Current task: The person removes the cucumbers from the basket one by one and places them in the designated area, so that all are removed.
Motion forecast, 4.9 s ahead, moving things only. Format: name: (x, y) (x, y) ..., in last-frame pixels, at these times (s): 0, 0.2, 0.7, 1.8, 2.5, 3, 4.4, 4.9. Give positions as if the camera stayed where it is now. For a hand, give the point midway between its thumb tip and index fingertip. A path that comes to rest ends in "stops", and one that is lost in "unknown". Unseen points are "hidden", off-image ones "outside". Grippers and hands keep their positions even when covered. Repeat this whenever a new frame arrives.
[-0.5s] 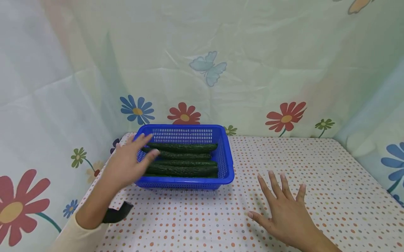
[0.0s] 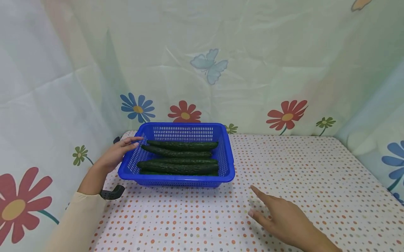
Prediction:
right hand: (258, 200) (250, 203) (232, 197) (198, 165) (198, 168) (199, 170) (198, 166) (199, 163)

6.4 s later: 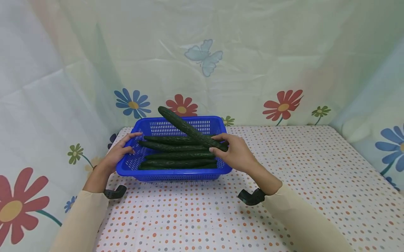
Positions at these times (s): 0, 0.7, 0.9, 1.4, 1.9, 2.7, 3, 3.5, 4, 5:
dark green cucumber: (191, 132) (216, 123) (221, 124) (233, 130) (240, 141) (242, 147) (241, 146) (240, 146) (240, 145) (232, 132)
right hand: (220, 145) (237, 140) (242, 141) (249, 142) (255, 149) (256, 154) (255, 154) (254, 156) (255, 156) (258, 143)

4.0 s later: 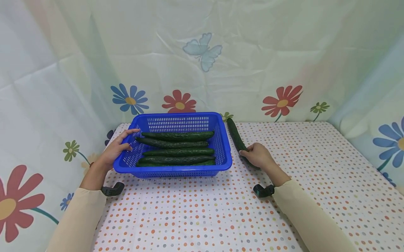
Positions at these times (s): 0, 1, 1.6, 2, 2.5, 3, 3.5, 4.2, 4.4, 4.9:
dark green cucumber: (239, 142) (231, 129) stops
right hand: (253, 152) (256, 140) (236, 138) (219, 146) (215, 139) (212, 135) (206, 136) stops

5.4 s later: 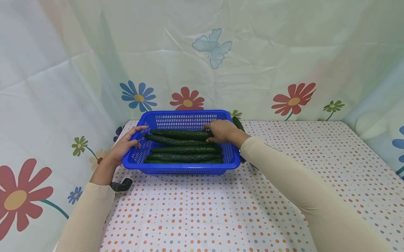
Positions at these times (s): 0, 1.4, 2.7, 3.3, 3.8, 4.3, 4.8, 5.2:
long tapered dark green cucumber: (187, 134) (188, 121) (208, 116) (238, 113) (262, 122) (267, 133) (267, 140) (266, 143)
right hand: (213, 135) (215, 126) (239, 131) (264, 132) (284, 140) (290, 146) (291, 149) (287, 153)

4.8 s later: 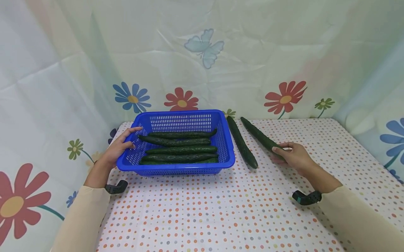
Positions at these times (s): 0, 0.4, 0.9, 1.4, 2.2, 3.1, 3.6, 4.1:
right hand: (284, 146) (280, 150) (279, 153) (278, 149) (219, 153) (205, 160) (210, 161) (210, 163)

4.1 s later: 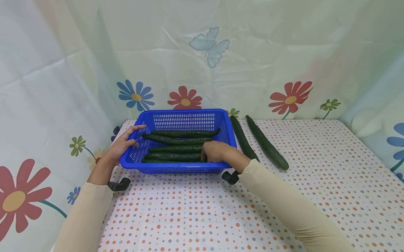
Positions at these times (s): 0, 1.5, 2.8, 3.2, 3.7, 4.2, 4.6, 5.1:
thick dark green cucumber: (182, 162) (182, 161) (184, 157) (186, 157) (191, 154) (200, 151) (209, 149) (224, 142)
right hand: (213, 163) (205, 160) (214, 157) (217, 157) (221, 158) (231, 160) (242, 161) (254, 156)

